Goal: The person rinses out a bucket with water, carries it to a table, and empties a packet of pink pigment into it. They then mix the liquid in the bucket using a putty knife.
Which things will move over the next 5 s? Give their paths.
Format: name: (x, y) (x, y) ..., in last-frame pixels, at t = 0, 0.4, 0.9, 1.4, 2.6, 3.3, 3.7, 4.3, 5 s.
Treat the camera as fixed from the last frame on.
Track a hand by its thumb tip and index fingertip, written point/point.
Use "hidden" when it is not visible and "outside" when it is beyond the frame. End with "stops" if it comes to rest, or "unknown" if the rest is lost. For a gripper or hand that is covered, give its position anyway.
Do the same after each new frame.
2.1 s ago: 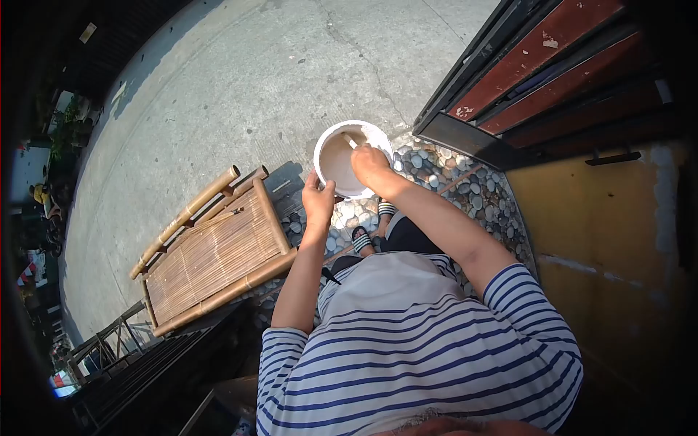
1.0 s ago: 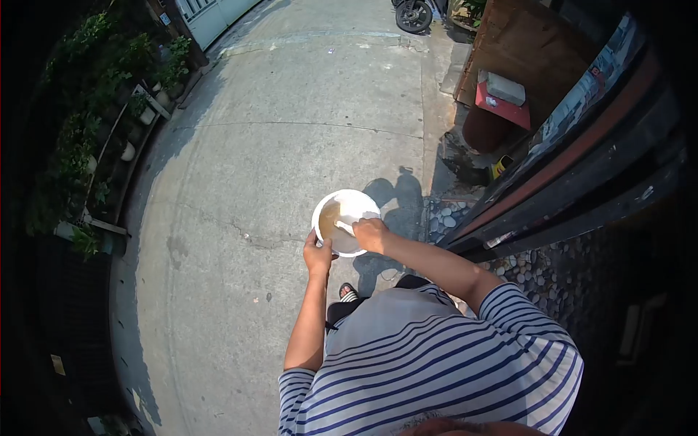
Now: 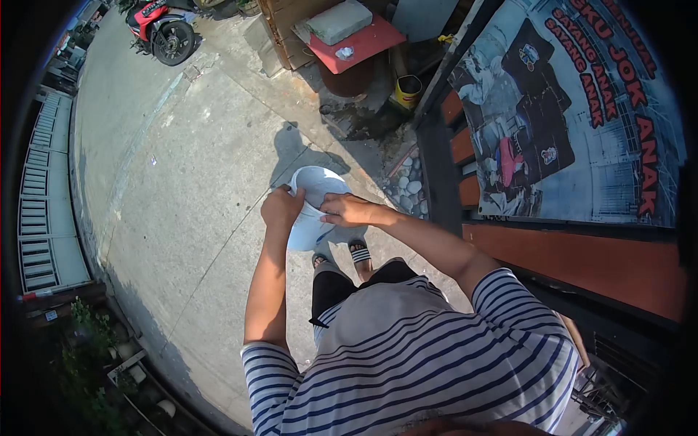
white plastic paint bucket: (313, 207) (327, 120) (362, 46) outside (420, 45) (423, 47) (428, 49) (427, 51) (425, 53)
left hand: (302, 189)/(287, 190) (318, 111)/(319, 104) (322, 27)/(325, 26) (328, 45)/(331, 45) (436, 28)/(432, 26) (457, 44)/(450, 40) (454, 39)/(447, 37) (415, 46)/(411, 52) (410, 51)/(411, 46)
right hand: (324, 222)/(322, 214) (340, 115)/(342, 118) (388, 42)/(384, 46) (435, 13)/(431, 10) (410, 50)/(411, 51) (410, 52)/(413, 51) (412, 53)/(412, 52) (412, 55)/(414, 55) (419, 60)/(419, 62)

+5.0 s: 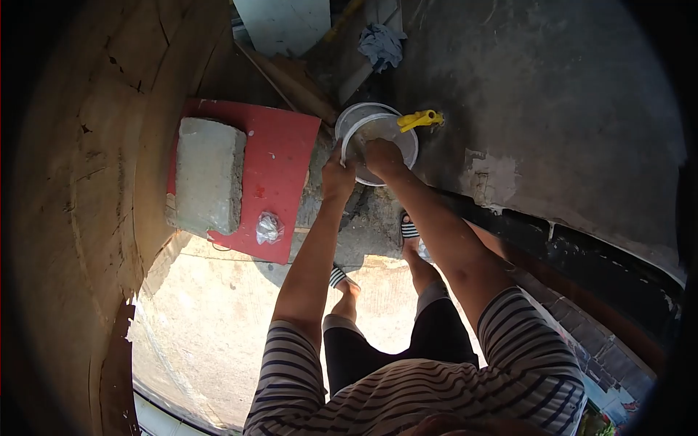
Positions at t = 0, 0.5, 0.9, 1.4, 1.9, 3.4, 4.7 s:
white plastic paint bucket: (375, 143) (371, 140) (365, 134) (366, 142) (363, 145) (368, 155) (360, 165)
paintbrush: hidden hidden (373, 123) (365, 149) (364, 134) hidden hidden
left hand: (352, 161)/(342, 140) (346, 158)/(340, 139) (341, 153)/(336, 138) (343, 163)/(339, 150) (343, 166)/(339, 156) (345, 174)/(338, 157) (350, 153)/(339, 148)
right hand: (371, 154)/(370, 151) (365, 137)/(365, 138) (370, 147)/(371, 144) (370, 149)/(372, 148) (366, 144)/(369, 142) (353, 152)/(354, 153) (360, 177)/(360, 169)

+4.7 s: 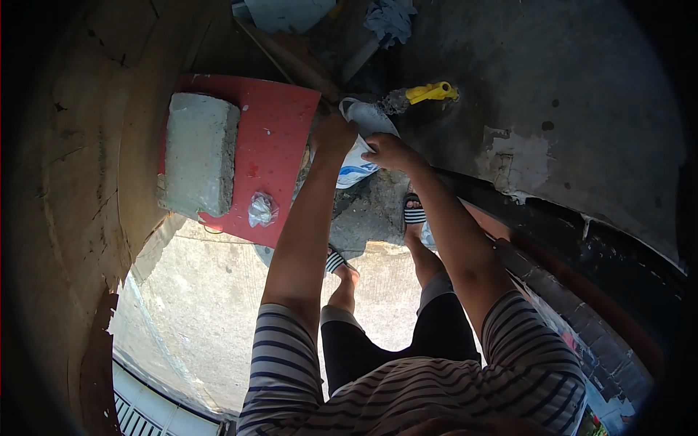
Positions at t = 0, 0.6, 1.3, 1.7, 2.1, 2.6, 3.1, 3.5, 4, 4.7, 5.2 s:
white plastic paint bucket: (363, 143) (349, 103) (346, 79) (361, 123) (366, 127) (376, 113) (373, 133) (373, 139) (364, 141) stops
paintbrush: hidden hidden hidden hidden hidden (355, 118) (353, 142) (351, 148) (355, 130) (370, 125) (349, 149)
left hand: (352, 129)/(340, 124) (398, 97)/(394, 94) (365, 118)/(367, 118) (346, 153)/(347, 157) (344, 163)/(345, 162) (337, 184)/(339, 183) (347, 187)/(350, 186) (352, 156)/(342, 152) (344, 165)/(334, 154) (341, 158)/(332, 142) (339, 155)/(328, 140)
right hand: (362, 156)/(363, 147) (377, 112)/(373, 109) (373, 81)/(370, 78) (348, 151)/(353, 144) (356, 152)/(357, 146) (360, 141)/(355, 130) (361, 167)/(361, 163) (359, 178)/(362, 171) (361, 138)/(364, 133) (371, 147)/(370, 144) (355, 145)/(355, 140)

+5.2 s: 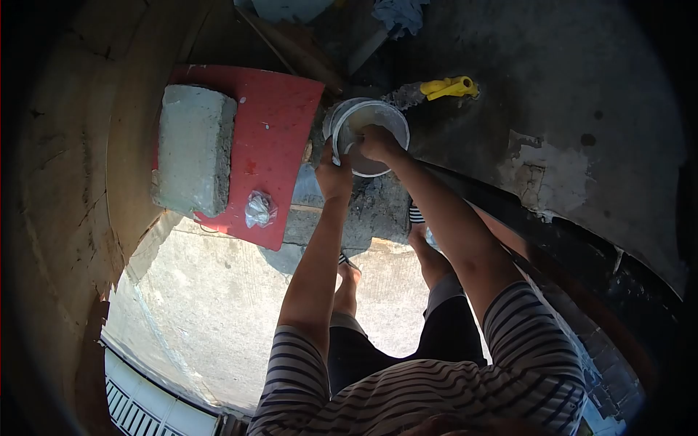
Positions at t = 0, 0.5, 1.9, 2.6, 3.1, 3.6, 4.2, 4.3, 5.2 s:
white plastic paint bucket: (366, 136) (364, 133) (367, 151) (350, 207) (354, 222) (379, 152) (391, 126) (393, 125) (357, 219)
paintbrush: (354, 146) hidden hidden hidden hidden hidden (364, 137) (365, 136) (348, 227)
left hand: (343, 152)/(332, 135) (341, 146)/(333, 131) (341, 147)/(332, 142) (318, 179)/(316, 170) (309, 198)/(313, 190) (333, 200)/(333, 191) (359, 147)/(337, 128) (361, 149)/(342, 127) (332, 249)/(325, 231)
right hand: (361, 142)/(360, 136) (374, 168)/(369, 169) (359, 180)/(355, 177) (362, 175)/(358, 179) (371, 184)/(365, 188) (367, 181)/(368, 170) (371, 178)/(376, 171) (373, 177)/(375, 167) (360, 247)/(357, 235)

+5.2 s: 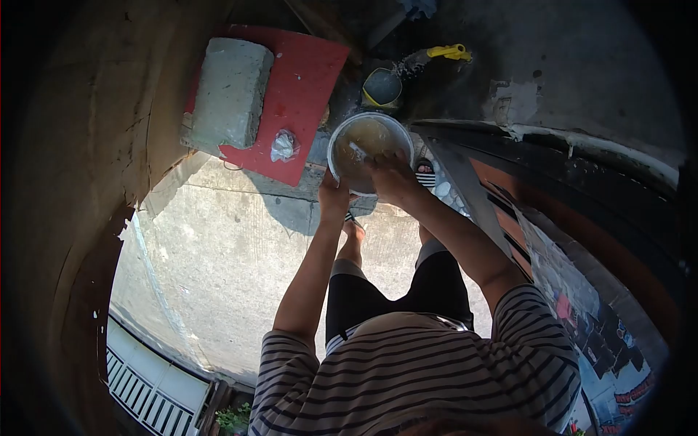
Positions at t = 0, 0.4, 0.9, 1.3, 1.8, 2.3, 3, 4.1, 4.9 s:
white plastic paint bucket: (370, 154) (356, 174) (332, 201) (320, 236) (304, 259) (289, 266) (327, 289) (538, 354) (612, 271)
paintbrush: (363, 156) (345, 186) (327, 214) (316, 248) (304, 268) (292, 274) (319, 300) (531, 355) (606, 279)
yellow tap handle: (449, 52) (449, 52) (449, 52) (445, 52) (439, 52) (434, 52) (473, 77) hidden hidden
left hand: (347, 177)/(342, 163) (329, 200)/(326, 185) (310, 229)/(306, 212) (302, 266)/(298, 249) (291, 286)/(288, 273) (281, 293)/(278, 281) (307, 310)/(304, 293) (535, 353)/(537, 346) (607, 282)/(605, 275)
right hand: (371, 173)/(370, 164) (418, 59)/(410, 58) (369, 74)/(375, 70) (436, 29)/(450, 34) (441, 41)/(451, 35) (440, 38)/(443, 35) (462, 328)/(461, 326) (474, 379)/(473, 378) (582, 295)/(581, 293)

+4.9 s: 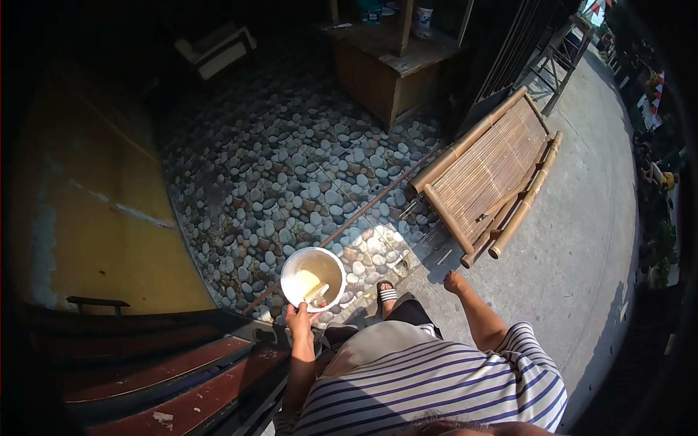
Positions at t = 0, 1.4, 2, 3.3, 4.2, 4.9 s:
white plastic paint bucket: (313, 279) (231, 90) (244, 38) outside outside outside
paintbrush: (316, 294) (233, 95) (245, 41) outside outside outside
wide putty knife with white-stained blade: (339, 25) (339, 25) (339, 23) (323, 3) (344, 2) hidden
paint-spattered putty knife with dark handle: hidden hidden hidden (379, 12) (379, 12) (397, 15)
round white bucket lid: hidden (380, 8) (380, 8) (380, 8) (380, 8) (398, 11)
left hand: (305, 302)/(301, 297) (222, 96)/(219, 100) (236, 38)/(235, 44) outside outside outside
right hand: (446, 279)/(447, 278) (324, 47)/(330, 49) (327, 24)/(339, 29) (311, 10)/(314, 8) (359, 4)/(363, 4) (386, 11)/(395, 10)

